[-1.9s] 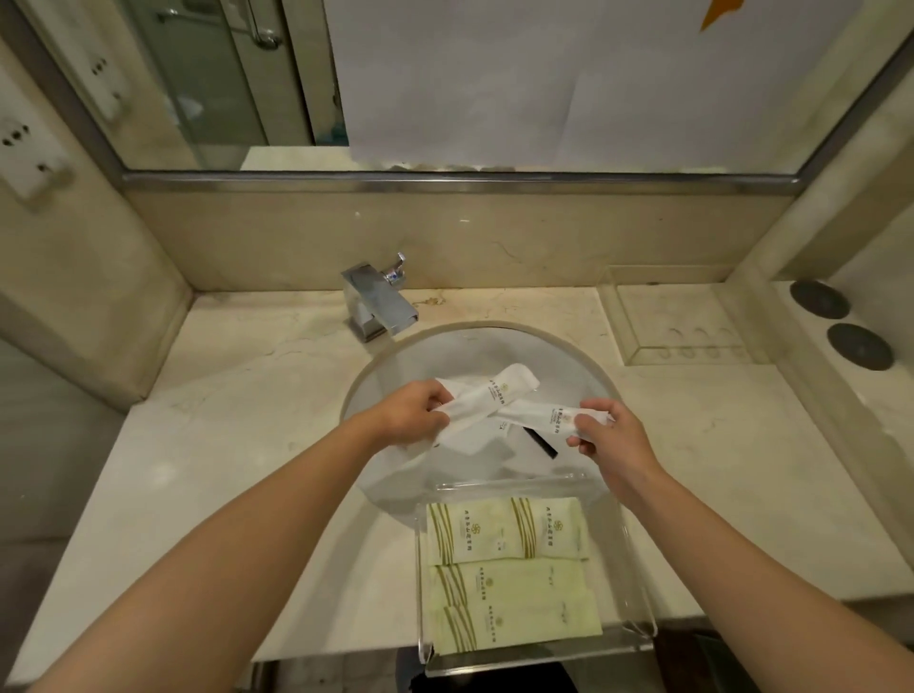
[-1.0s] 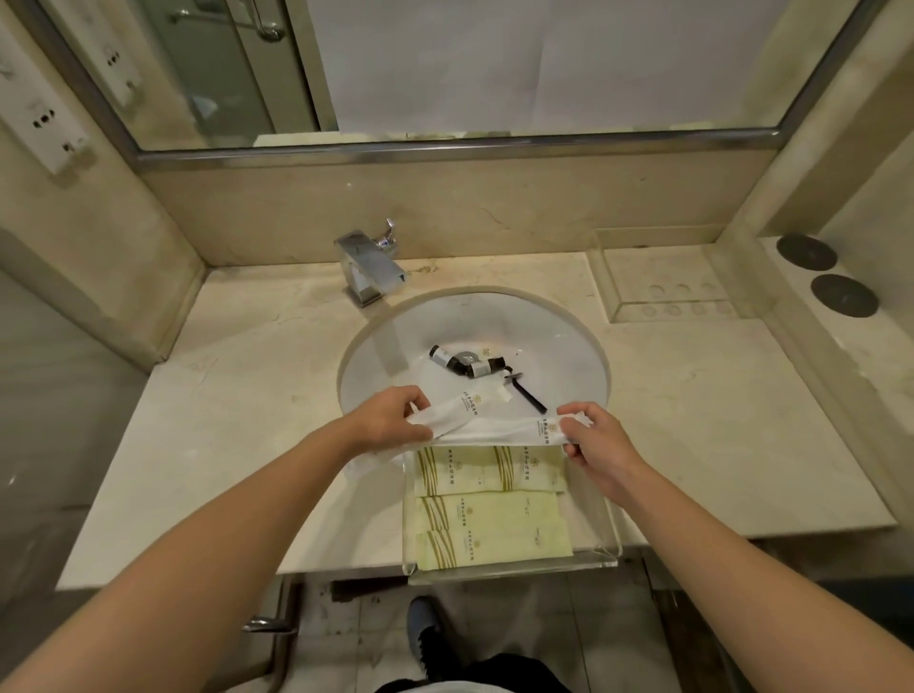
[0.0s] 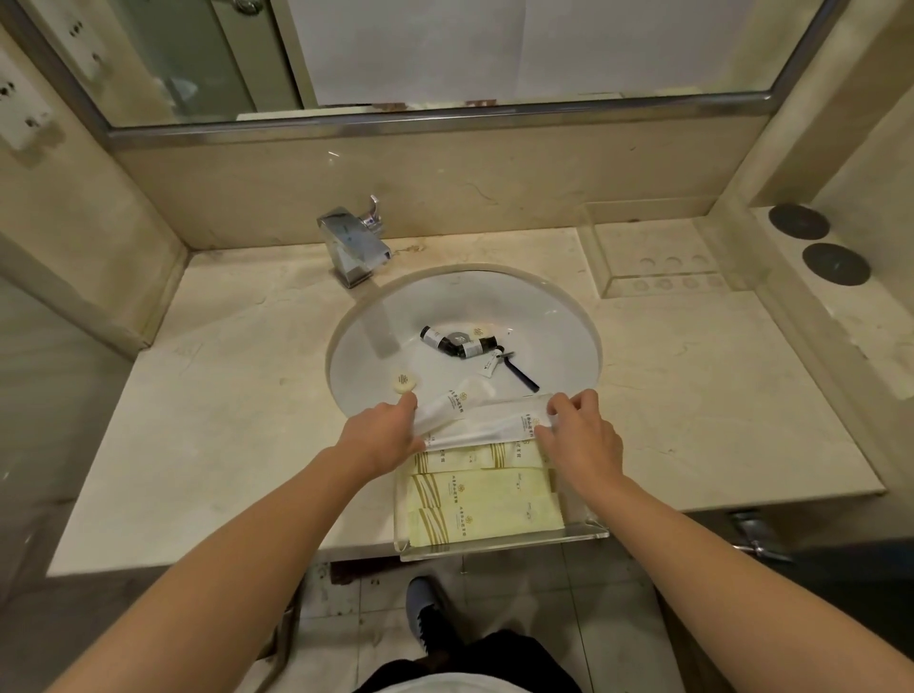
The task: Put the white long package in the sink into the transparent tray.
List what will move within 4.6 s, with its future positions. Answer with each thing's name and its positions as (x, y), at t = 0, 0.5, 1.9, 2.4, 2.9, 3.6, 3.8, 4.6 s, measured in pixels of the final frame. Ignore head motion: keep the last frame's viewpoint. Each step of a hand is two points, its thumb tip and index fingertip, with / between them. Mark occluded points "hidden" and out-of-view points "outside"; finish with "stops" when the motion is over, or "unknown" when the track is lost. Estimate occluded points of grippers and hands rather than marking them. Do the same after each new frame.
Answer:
white long package: (436, 410) (456, 412) (481, 430) (481, 431) (480, 428) stops
white long package: (493, 426) (496, 430) (486, 455) (483, 458) (478, 467) (478, 468) (478, 460) (469, 462)
left hand: (426, 436)/(408, 415) (445, 441)/(429, 412) (400, 449)/(404, 443) (405, 460)/(400, 446) (409, 450)/(407, 438) (414, 460)/(409, 458) (411, 446)/(405, 450) (415, 435)/(415, 425)
right hand: (541, 423)/(555, 409) (531, 391)/(535, 383) (575, 448)/(569, 448) (567, 446)/(572, 453) (535, 463)/(544, 435) (530, 448)/(549, 433) (533, 446)/(549, 427) (536, 477)/(525, 453)

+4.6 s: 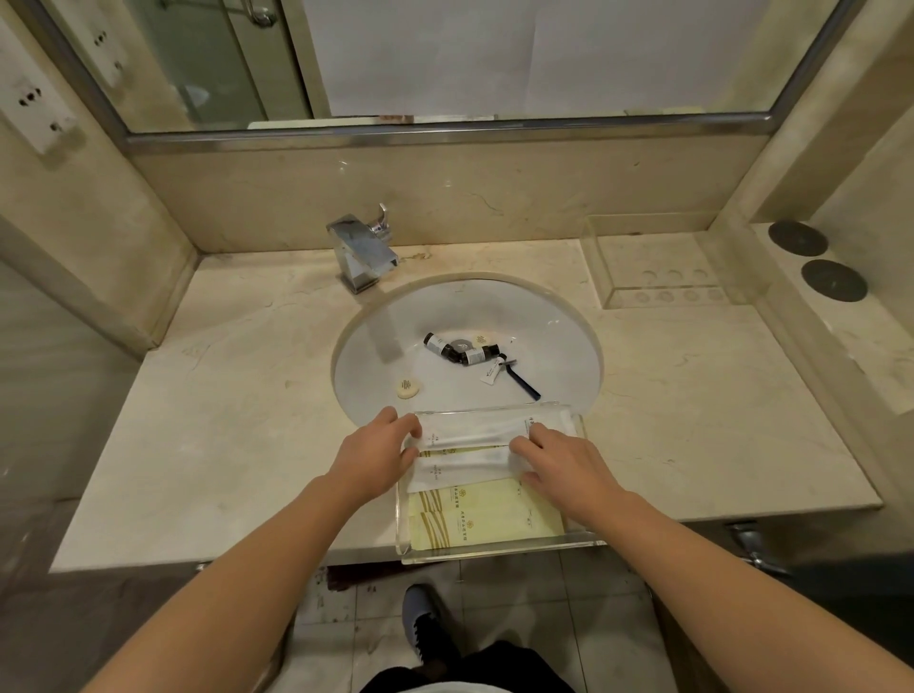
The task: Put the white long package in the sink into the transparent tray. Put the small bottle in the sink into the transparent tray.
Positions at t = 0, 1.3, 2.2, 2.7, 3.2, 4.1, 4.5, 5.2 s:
white long package: (471, 467) (469, 465) (477, 466) (469, 464) (468, 461) (492, 470) stops
left hand: (418, 439)/(418, 429) (426, 477)/(418, 439) (432, 476)/(417, 434) (428, 454)/(409, 437) (427, 447)/(407, 440) (429, 441)/(399, 436) (400, 383)/(383, 397) (397, 381)/(391, 377)
right hand: (536, 483)/(526, 459) (504, 456)/(511, 440) (536, 498)/(531, 463) (530, 482)/(520, 467) (544, 468)/(518, 464) (519, 449)/(529, 443) (527, 375)/(528, 383) (515, 366)/(512, 371)

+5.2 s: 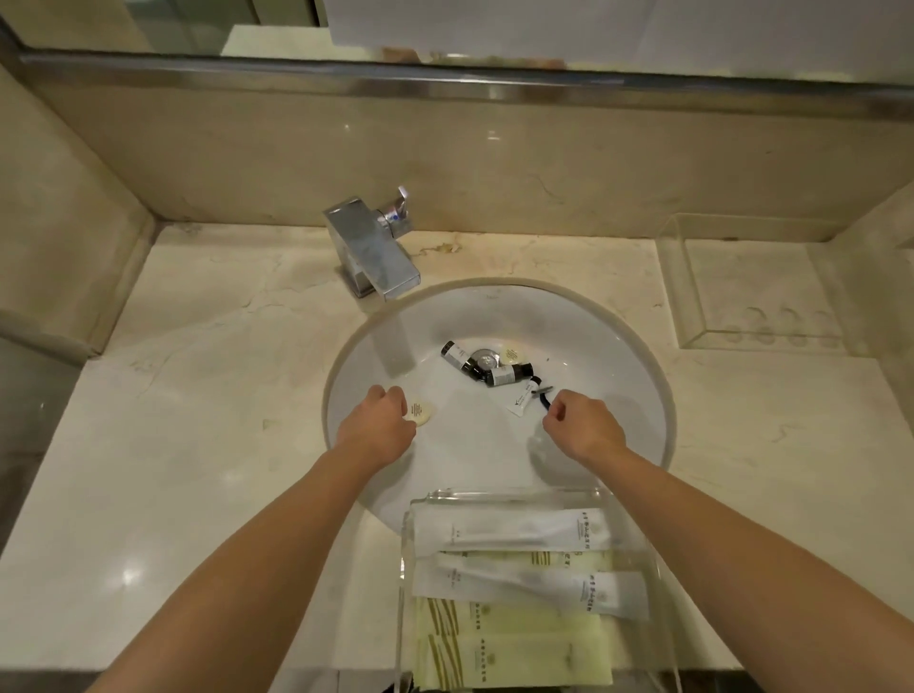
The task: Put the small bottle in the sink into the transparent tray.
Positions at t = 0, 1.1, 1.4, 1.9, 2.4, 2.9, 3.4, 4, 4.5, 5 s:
small dark bottle with white label: (460, 359) (463, 376) (458, 367) (485, 398) (485, 419) (473, 350) (473, 351) (487, 355) (490, 443) (448, 639)
small dark bottle with white label: (508, 374) (503, 381) (514, 367) (531, 373) (544, 404) (550, 394) (541, 385) (540, 364) (561, 430) (542, 631)
left hand: (406, 419)/(399, 411) (456, 383)/(450, 366) (454, 383)/(442, 368) (468, 404)/(478, 386) (453, 419)/(459, 409) (437, 386)/(436, 378) (465, 360)/(455, 349) (478, 376)/(470, 352) (473, 448)/(465, 437) (438, 648)/(435, 620)
right hand: (558, 414)/(553, 421) (516, 385)/(516, 370) (509, 377)/(528, 368) (525, 395)/(525, 366) (539, 423)/(541, 399) (551, 396)/(552, 395) (536, 391)/(542, 388) (538, 369)/(539, 364) (563, 441)/(565, 421) (536, 650)/(545, 617)

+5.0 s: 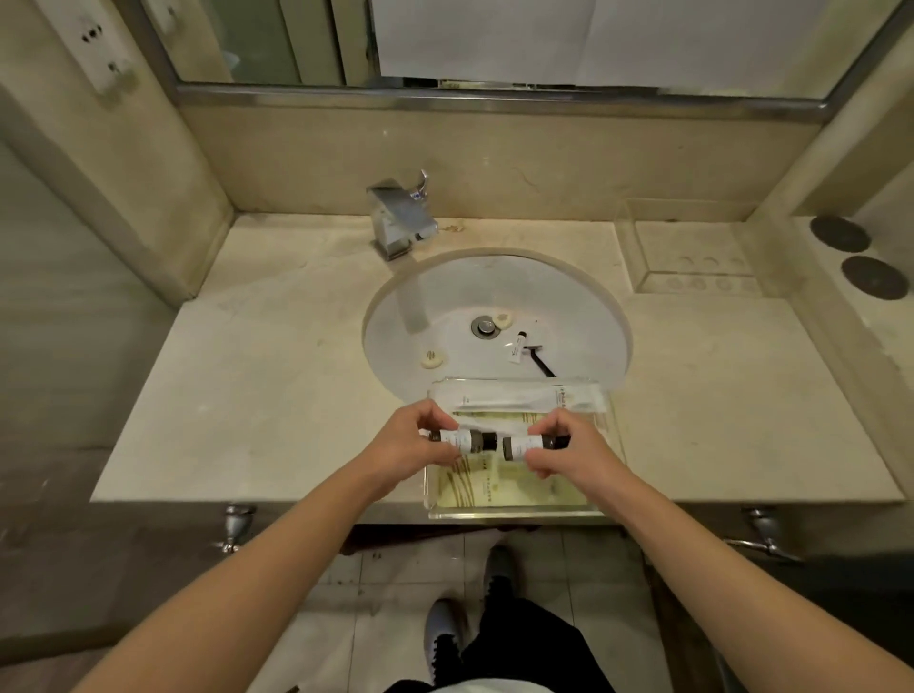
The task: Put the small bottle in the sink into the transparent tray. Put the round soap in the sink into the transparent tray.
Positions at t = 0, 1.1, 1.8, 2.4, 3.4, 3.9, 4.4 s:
small dark bottle with white label: (463, 442) (464, 498) stops
small dark bottle with white label: (530, 447) (524, 496) stops
round cream soap: (431, 357) (431, 357) (431, 357) (431, 357) (431, 357) (442, 355) (456, 308)
round cream soap: (503, 319) (503, 319) (503, 319) (503, 319) (500, 319) (500, 328) (492, 303)
left hand: (456, 456)/(453, 434) (469, 501)/(470, 481) (432, 432)/(436, 422) (426, 365)/(426, 361) (429, 358)/(433, 347) (444, 358)/(437, 348) (462, 315)/(455, 307)
right hand: (525, 458)/(532, 437) (513, 501)/(502, 476) (573, 430)/(559, 430) (579, 370)/(565, 370) (509, 325)/(503, 309) (509, 333)/(502, 319) (491, 301)/(485, 297)

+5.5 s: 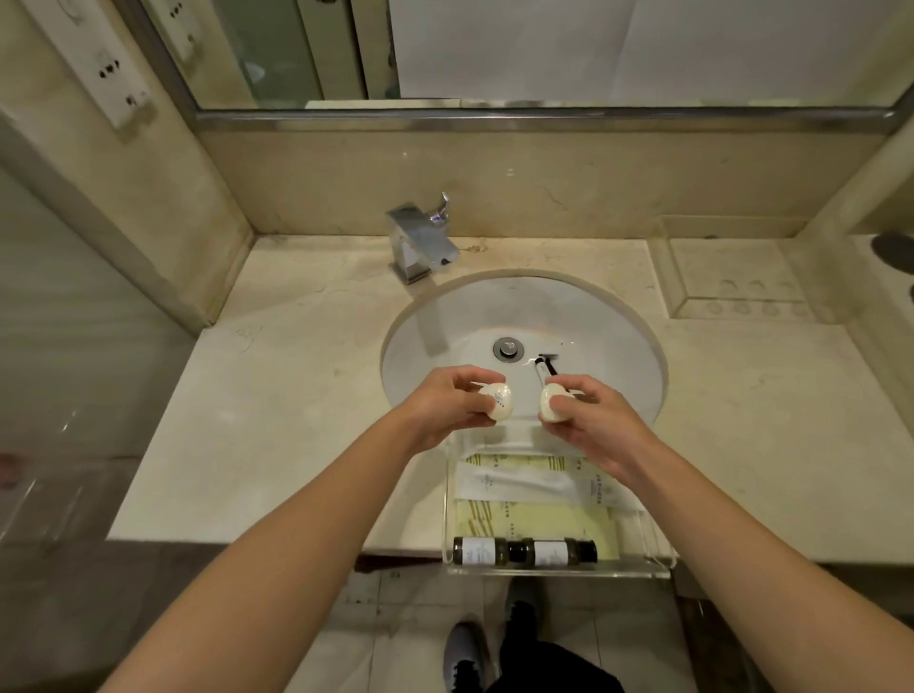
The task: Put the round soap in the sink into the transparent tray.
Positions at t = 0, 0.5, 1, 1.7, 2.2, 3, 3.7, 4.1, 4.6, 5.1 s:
white long package: (536, 486) (536, 486) (536, 486) (536, 486) (536, 486) (542, 485) (538, 474) (539, 463) (547, 461) (550, 455)
round cream soap: (496, 400) (480, 486) (483, 507) (479, 515) (472, 514) stops
round cream soap: (554, 403) (542, 508) (521, 518) (510, 519) stops
left hand: (496, 410)/(506, 386) (484, 492)/(491, 475) (483, 503)/(487, 481) (479, 510)/(473, 490) (465, 472)/(468, 449) (462, 452)/(454, 460) (457, 439)/(449, 450) (459, 433)/(449, 442) (491, 482)/(493, 433) (494, 468)/(494, 443)
right hand: (547, 404)/(545, 386) (537, 499)/(531, 485) (518, 509)/(514, 494) (509, 505)/(509, 492) (582, 483)/(582, 465) (634, 522)/(617, 487) (622, 500)/(615, 472) (622, 490)/(619, 474) (616, 484)/(620, 473) (619, 475)/(622, 467)

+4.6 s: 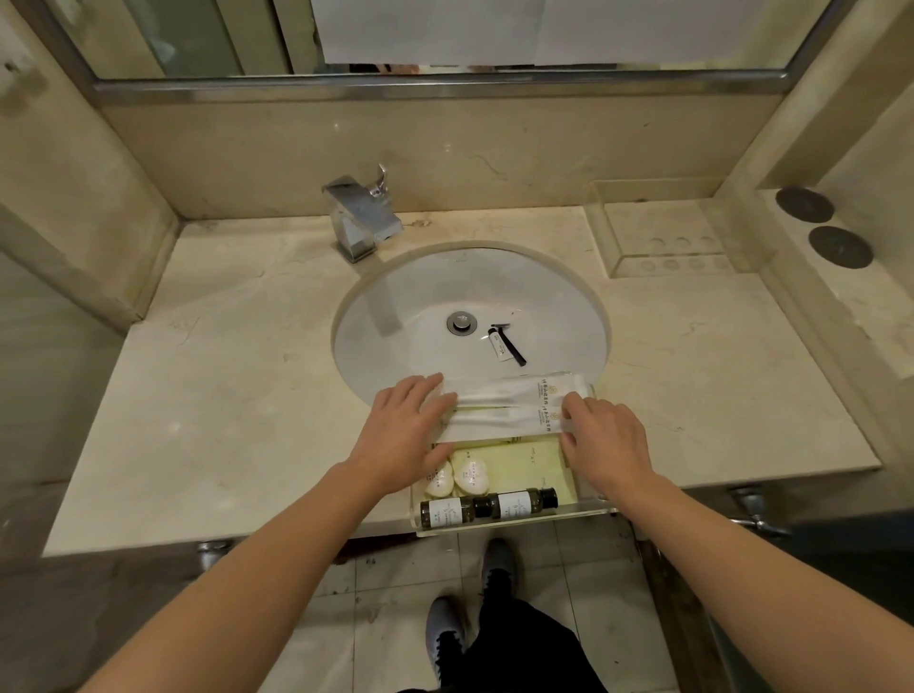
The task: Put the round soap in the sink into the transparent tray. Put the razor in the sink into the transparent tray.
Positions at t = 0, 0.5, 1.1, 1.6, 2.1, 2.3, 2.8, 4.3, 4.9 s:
black razor: (510, 344) (510, 344) (510, 344) (510, 344) (510, 344) (510, 344) (510, 344) (552, 307) (562, 378)
small white tube with black cap: (498, 346) (498, 346) (498, 346) (498, 346) (498, 346) (498, 346) (498, 346) (515, 304) (512, 384)
left hand: (452, 445)/(451, 399) (454, 431)/(452, 408) (453, 447)/(451, 407) (449, 377)/(433, 357) (462, 333)/(450, 330) (475, 338)/(469, 337) (488, 336)/(479, 349) (502, 321)/(508, 314) (489, 398)/(498, 385)
right hand: (570, 434)/(573, 423) (572, 426)/(574, 417) (573, 454)/(570, 434) (573, 389)/(577, 388) (550, 343)/(551, 346) (538, 354)/(538, 352) (526, 347)/(530, 353) (555, 323)/(545, 294) (562, 390)/(548, 375)

